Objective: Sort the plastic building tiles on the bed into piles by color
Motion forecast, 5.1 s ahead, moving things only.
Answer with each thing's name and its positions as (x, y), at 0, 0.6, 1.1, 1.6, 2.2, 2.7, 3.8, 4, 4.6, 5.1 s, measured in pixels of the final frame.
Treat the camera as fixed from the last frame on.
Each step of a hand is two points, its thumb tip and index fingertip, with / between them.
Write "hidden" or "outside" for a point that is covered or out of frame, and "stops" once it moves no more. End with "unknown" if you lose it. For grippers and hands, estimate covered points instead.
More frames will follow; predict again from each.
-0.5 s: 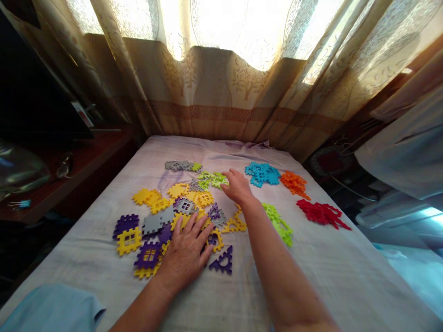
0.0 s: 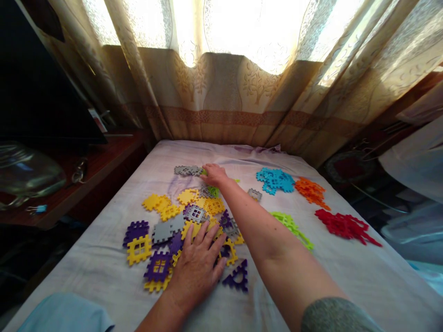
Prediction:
small lime green tile: (204, 172) (223, 185) (236, 202) (288, 216) hidden hidden hidden hidden hidden hidden
bunch of lime green tiles: (213, 191) (222, 195) (241, 218) (242, 218) (242, 218) (242, 218) (242, 218) (242, 218) hidden hidden
right hand: (201, 176)/(201, 170) (221, 188)/(221, 181) (242, 202)/(236, 201) (297, 213)/(293, 212) (267, 207)/(262, 199) (257, 204)/(250, 200) (252, 215)/(251, 206) (241, 220)/(243, 210) (268, 215)/(265, 206) (297, 227)/(289, 215)

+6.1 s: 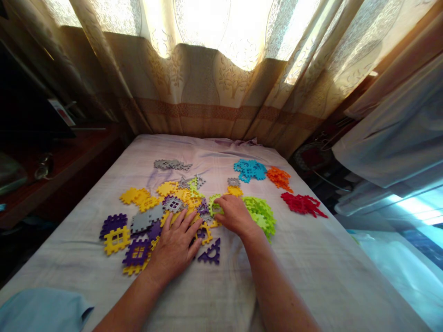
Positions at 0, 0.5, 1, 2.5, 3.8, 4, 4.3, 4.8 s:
lime green frame tile: (215, 206) (218, 216) (261, 221) hidden hidden hidden hidden hidden
small lime green square tile: (216, 198) (216, 198) (216, 198) (231, 198) hidden hidden hidden hidden
small grey square tile: (234, 183) (234, 183) (234, 183) (234, 183) (213, 187) (213, 186) stops
small yellow square tile: (235, 191) (235, 191) (235, 191) hidden hidden (215, 196) (209, 196) (210, 196)
yellow open frame tile: (230, 214) (230, 214) (230, 214) (230, 214) (230, 214) (219, 225) (221, 223) (224, 219)
right hand: (217, 214)/(214, 205) (223, 211)/(221, 211) (271, 210)/(266, 209) (230, 204)/(230, 190) (211, 191)/(214, 182) (213, 199)/(217, 188) (209, 203)/(211, 191) (227, 199)/(225, 192)

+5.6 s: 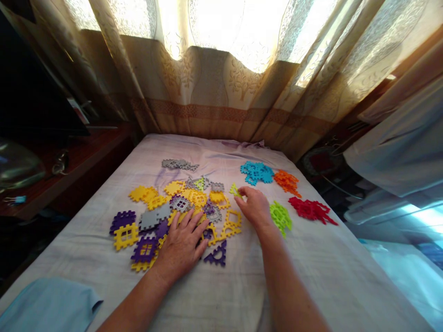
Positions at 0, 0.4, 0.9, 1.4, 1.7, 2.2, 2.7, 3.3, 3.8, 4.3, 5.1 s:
pile of lime green tiles: (279, 218) (279, 218) (279, 218) (279, 218) (279, 218) (279, 218) (263, 215) (256, 205) (252, 203) (243, 196) (219, 174)
lime green triangle tile: (234, 190) (250, 196) (251, 195) (251, 195) (251, 195) (251, 195) hidden hidden hidden hidden hidden
lime green triangle tile: (201, 184) (201, 184) (201, 182) (196, 183) (205, 178) (264, 209) hidden hidden hidden hidden hidden
yellow open frame tile: (233, 219) (233, 219) (233, 219) (233, 219) (233, 219) (233, 219) (233, 219) (233, 207) (234, 209) (224, 207) (213, 207)
left hand: (205, 238)/(209, 222) (206, 237)/(209, 222) (206, 239)/(209, 222) (206, 239)/(209, 222) (207, 239)/(209, 222) (205, 238)/(209, 222) (221, 237)/(218, 216) (233, 215)/(231, 195) (235, 215)/(234, 205) (219, 213)/(218, 211) (208, 215)/(209, 212)
right hand: (237, 197)/(236, 193) (253, 204)/(253, 200) (204, 188)/(201, 187) (201, 185)/(200, 181) (208, 184)/(209, 184) (259, 212)/(260, 208) (263, 242)/(271, 210) (255, 235)/(253, 204) (252, 230)/(253, 201) (239, 222)/(240, 196) (210, 183)/(217, 167)

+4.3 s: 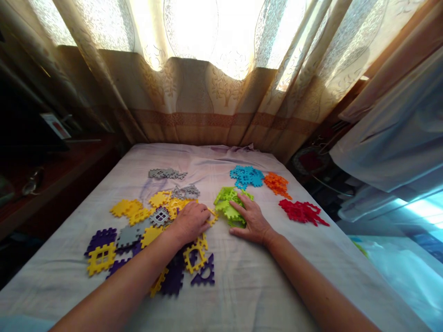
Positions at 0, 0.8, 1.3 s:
pile of lime green tiles: (232, 204) (205, 182) (207, 173)
yellow open frame tile: (212, 217) (201, 217) (201, 217)
left hand: (208, 223)/(207, 221) (196, 227)/(196, 224) (195, 227)/(196, 224)
right hand: (230, 231)/(229, 203) (199, 191)/(206, 174) (204, 179)/(210, 166)

